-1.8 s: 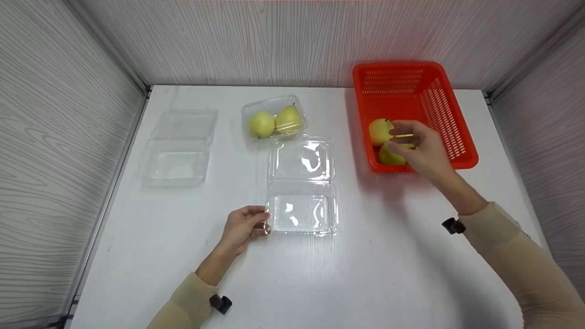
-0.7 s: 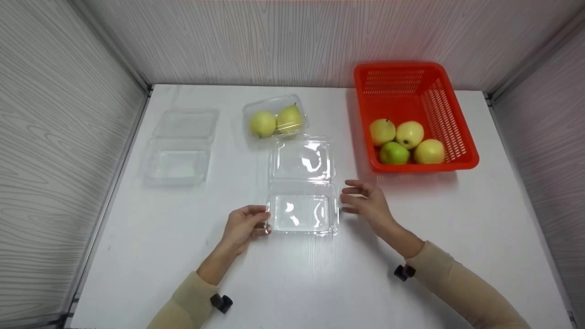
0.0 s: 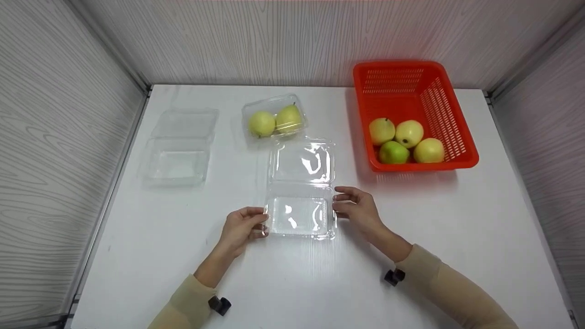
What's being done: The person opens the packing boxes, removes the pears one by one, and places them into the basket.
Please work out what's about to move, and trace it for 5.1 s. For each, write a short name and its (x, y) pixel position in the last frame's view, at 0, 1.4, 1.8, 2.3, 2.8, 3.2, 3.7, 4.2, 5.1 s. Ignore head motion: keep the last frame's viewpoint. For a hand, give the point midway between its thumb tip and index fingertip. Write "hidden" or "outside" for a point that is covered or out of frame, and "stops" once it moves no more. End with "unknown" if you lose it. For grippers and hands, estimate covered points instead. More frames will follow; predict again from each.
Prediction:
empty clear plastic clamshell box: (301, 189) (267, 195) (252, 194) (240, 190) (229, 185) (220, 180) (218, 177) (211, 179) (211, 179)
empty clear plastic clamshell box: (181, 146) (181, 146) (181, 146) (181, 146) (174, 144) (168, 143) stops
left hand: (264, 210) (225, 217) (210, 217) (198, 214) (186, 210) (178, 205) (175, 202) (162, 187) (219, 138)
right hand: (330, 193) (292, 200) (278, 198) (265, 194) (253, 190) (244, 184) (241, 181) (266, 161) (311, 123)

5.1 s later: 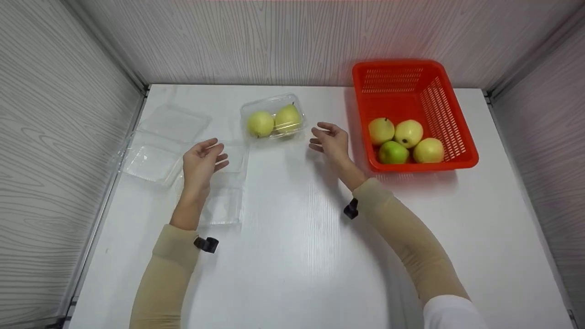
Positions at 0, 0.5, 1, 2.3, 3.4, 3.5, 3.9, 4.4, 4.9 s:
clear plastic box with two pears: (274, 119) (274, 119) (274, 118) (282, 127) (297, 139) (299, 141) (302, 147) (304, 157) (307, 166)
left hand: (217, 139) (230, 130) (241, 128) (252, 138) (265, 148) (267, 149) (269, 156) (272, 165) (273, 176)
right hand: (310, 123) (308, 119) (305, 118) (312, 128) (327, 144) (329, 145) (333, 152) (336, 162) (338, 172)

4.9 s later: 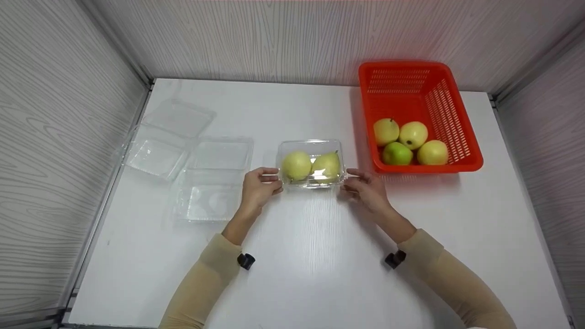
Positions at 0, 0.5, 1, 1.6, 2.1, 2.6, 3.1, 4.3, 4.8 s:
clear plastic box with two pears: (311, 164) (312, 174) (312, 180) stops
left hand: (277, 174) (278, 184) (276, 188) (275, 187) (275, 187) (274, 187) (276, 191) stops
right hand: (342, 172) (343, 182) (343, 190) (345, 191) (341, 183) (309, 194) (292, 201) (285, 201) (284, 199)

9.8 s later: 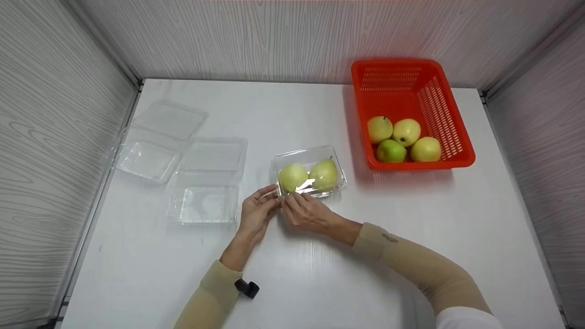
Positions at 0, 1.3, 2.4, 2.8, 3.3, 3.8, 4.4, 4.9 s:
left hand: (275, 189) (272, 185) (271, 183) (270, 184) (284, 195) (299, 195) (317, 193) (318, 192)
right hand: (283, 196) (301, 191) (330, 184) stops

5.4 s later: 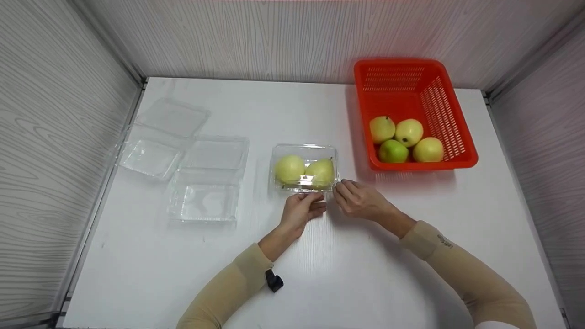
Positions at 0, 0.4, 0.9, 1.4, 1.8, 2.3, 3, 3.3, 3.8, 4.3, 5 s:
left hand: (318, 191) (317, 191) (318, 191) (316, 191) (304, 190) (283, 185) (269, 179) stops
right hand: (332, 186) (331, 184) (333, 182) (335, 175) (335, 173) (335, 168) (334, 159) (334, 152) (335, 135) (337, 116) (331, 96)

